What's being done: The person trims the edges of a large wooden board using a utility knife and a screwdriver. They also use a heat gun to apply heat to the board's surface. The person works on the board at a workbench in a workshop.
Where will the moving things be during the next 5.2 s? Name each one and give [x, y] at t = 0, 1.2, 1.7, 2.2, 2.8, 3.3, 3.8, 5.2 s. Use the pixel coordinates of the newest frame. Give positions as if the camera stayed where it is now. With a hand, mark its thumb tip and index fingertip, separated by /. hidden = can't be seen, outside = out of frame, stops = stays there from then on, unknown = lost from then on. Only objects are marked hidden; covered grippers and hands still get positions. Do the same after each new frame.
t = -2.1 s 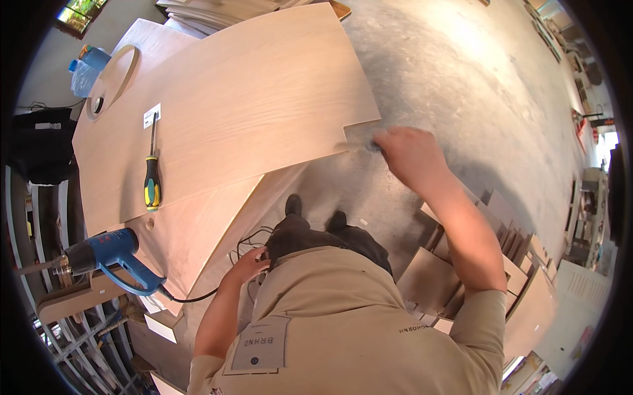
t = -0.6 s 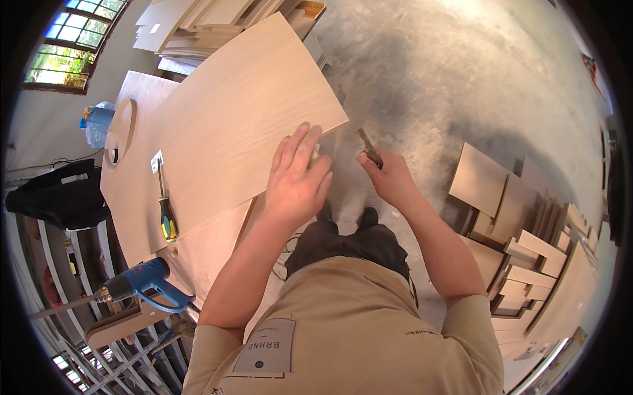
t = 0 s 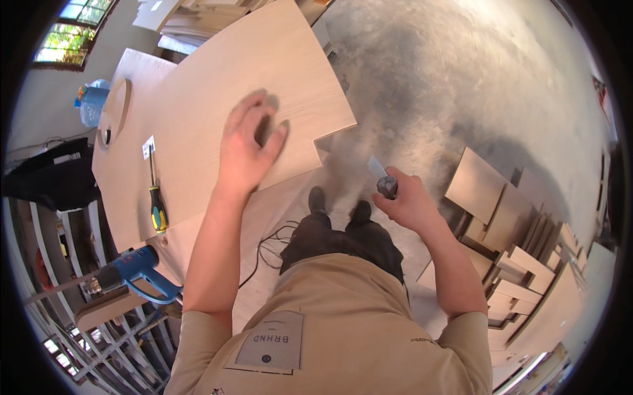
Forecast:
grey utility knife: [385, 182] [375, 156] [359, 153] [352, 154] [356, 153] [358, 162] [359, 172] [349, 164]
left hand: [282, 134]/[274, 116] [280, 156]/[266, 128] [283, 152]/[267, 119] [283, 151]/[268, 117] [280, 145]/[266, 115] [341, 55]/[334, 49] stops
right hand: [377, 197]/[383, 186] [382, 162]/[389, 151] [375, 150]/[382, 142] [372, 145]/[376, 142] [382, 142]/[385, 146] [389, 158]/[388, 156] [390, 175]/[385, 167] [377, 157]/[378, 157]

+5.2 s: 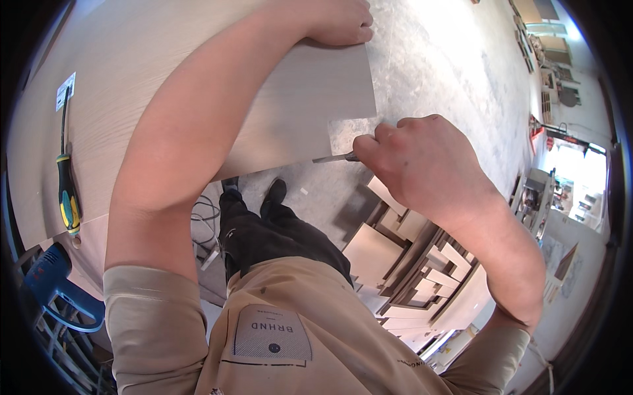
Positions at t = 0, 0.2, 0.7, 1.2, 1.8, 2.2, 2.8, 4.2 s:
grey utility knife: [350, 157] [350, 157] [357, 156] [353, 160] [348, 160] [347, 159] [349, 179] [349, 157]
right hand: [388, 157]/[385, 156] [387, 162]/[385, 157] [385, 163]/[378, 158] [386, 167]/[387, 162] [389, 170]/[386, 165] [385, 166]/[383, 163] [378, 183]/[379, 180] [393, 159]/[391, 158]

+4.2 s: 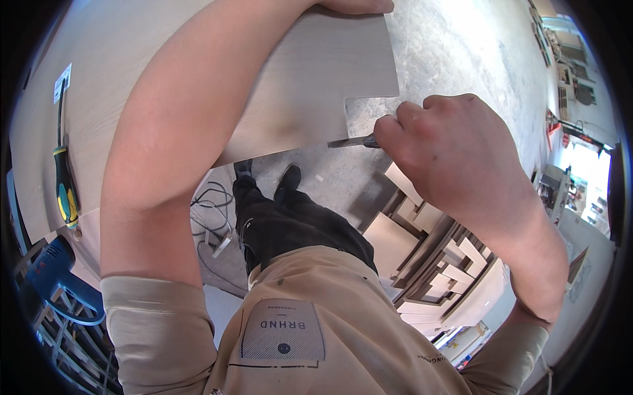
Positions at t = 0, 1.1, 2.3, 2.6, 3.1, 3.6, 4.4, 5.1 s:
grey utility knife: [369, 141] [366, 144] [365, 146] [366, 145] [360, 145] [385, 151] [353, 137] [361, 148]
left hand: [379, 0]/outside outside outside [380, 0]/outside [381, 1]/outside outside [360, 2]/outside outside
right hand: [418, 145]/[417, 144] [417, 153]/[418, 152] [418, 159]/[415, 157] [414, 157]/[414, 158] [406, 157]/[402, 155] [417, 161]/[413, 155] [398, 143]/[396, 143] [370, 155]/[370, 148]

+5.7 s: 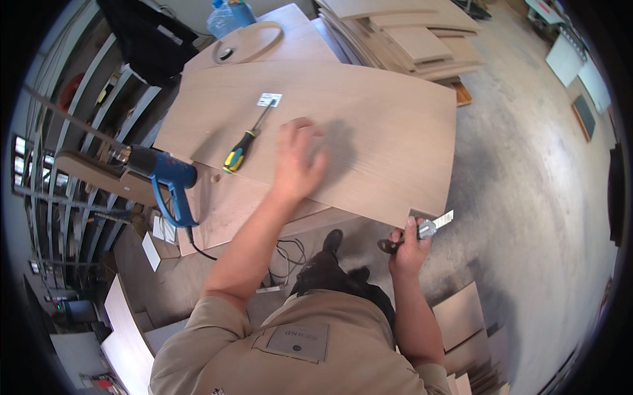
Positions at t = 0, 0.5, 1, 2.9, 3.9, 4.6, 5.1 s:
large notched wooden board: [321, 128] [321, 128] [304, 123] [399, 92] [412, 127] [383, 155] [368, 152]
grey utility knife: [420, 231] [463, 250] [453, 178] hidden [570, 240] [548, 212] [536, 198]
yellow-green screwdriver: [243, 145] [252, 143] [308, 232] [385, 214] [381, 240] [385, 260] [383, 245]
left hand: [320, 150]/[317, 133] [251, 154]/[244, 149] [331, 230]/[328, 224] [385, 197]/[389, 194] [376, 218]/[391, 221] [384, 242]/[393, 239] [382, 227]/[390, 228]
right hand: [408, 220]/[411, 227] [451, 236]/[453, 238] [454, 175]/[439, 160] [535, 247]/[544, 203] [560, 240]/[556, 221] [539, 215]/[534, 203] [526, 195]/[522, 190]

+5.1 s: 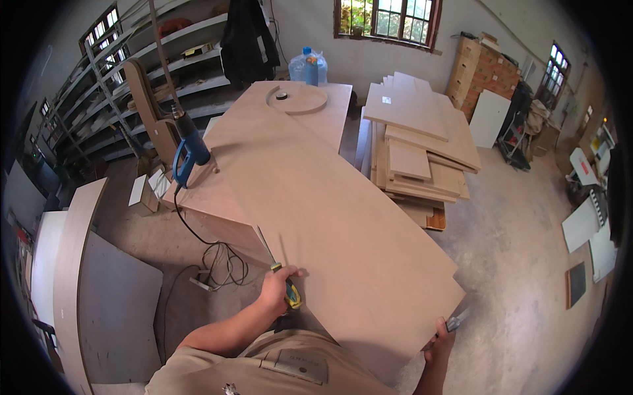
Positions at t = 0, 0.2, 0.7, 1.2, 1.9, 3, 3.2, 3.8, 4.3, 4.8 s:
large notched wooden board: [326, 222] [319, 209] [302, 194] [293, 196] [295, 198] [282, 208] [282, 208] [287, 210] [284, 183] [284, 188]
grey utility knife: [449, 326] [435, 309] [397, 278] [372, 267] [379, 301] [417, 231] [403, 226] [395, 223] [330, 199] [293, 175]
yellow-green screwdriver: [283, 276] [273, 257] [255, 246] [216, 209] [199, 185] stops
left hand: [292, 267]/[298, 272] [283, 248]/[287, 253] [264, 235]/[266, 238] [222, 214]/[212, 206] [202, 192]/[194, 186] [374, 174]/[366, 172] [372, 175]/[363, 175] [374, 182]/[364, 177] [215, 170]/[214, 166] [191, 152]/[185, 152]
right hand: [438, 319]/[438, 314] [425, 302]/[424, 299] [394, 263]/[390, 268] [382, 247]/[375, 252] [374, 292]/[373, 292] [405, 237]/[405, 240] [394, 226]/[389, 233] [388, 226]/[384, 225] [338, 216]/[333, 186] [300, 192]/[299, 173]

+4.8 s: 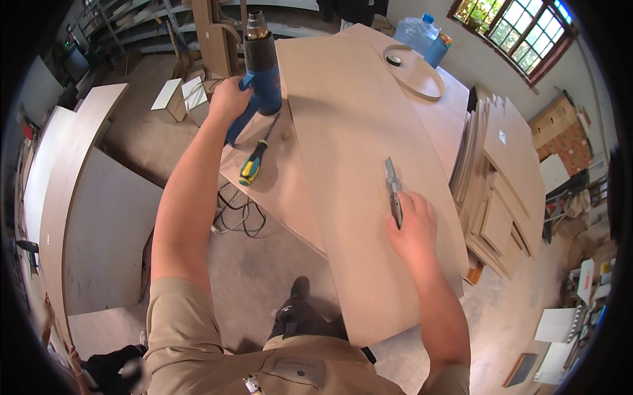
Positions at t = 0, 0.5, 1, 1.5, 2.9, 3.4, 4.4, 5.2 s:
blue heat gun: [262, 74] [131, 151] [132, 349] [257, 389] outside [391, 385] [507, 257] [484, 263]
cigarette: hidden hidden outside [396, 361] hidden hidden hidden hidden
left hand: [254, 90]/[243, 84] [127, 180]/[128, 188] [132, 349]/[142, 358] [245, 389]/[253, 394] outside [415, 379]/[404, 376] [399, 393]/[399, 394] [432, 304]/[431, 307]
right hand: [391, 217]/[402, 193] outside outside [401, 372]/[393, 360] [397, 383]/[377, 364] [408, 371]/[395, 360] [501, 286]/[504, 278] [493, 285]/[493, 275]

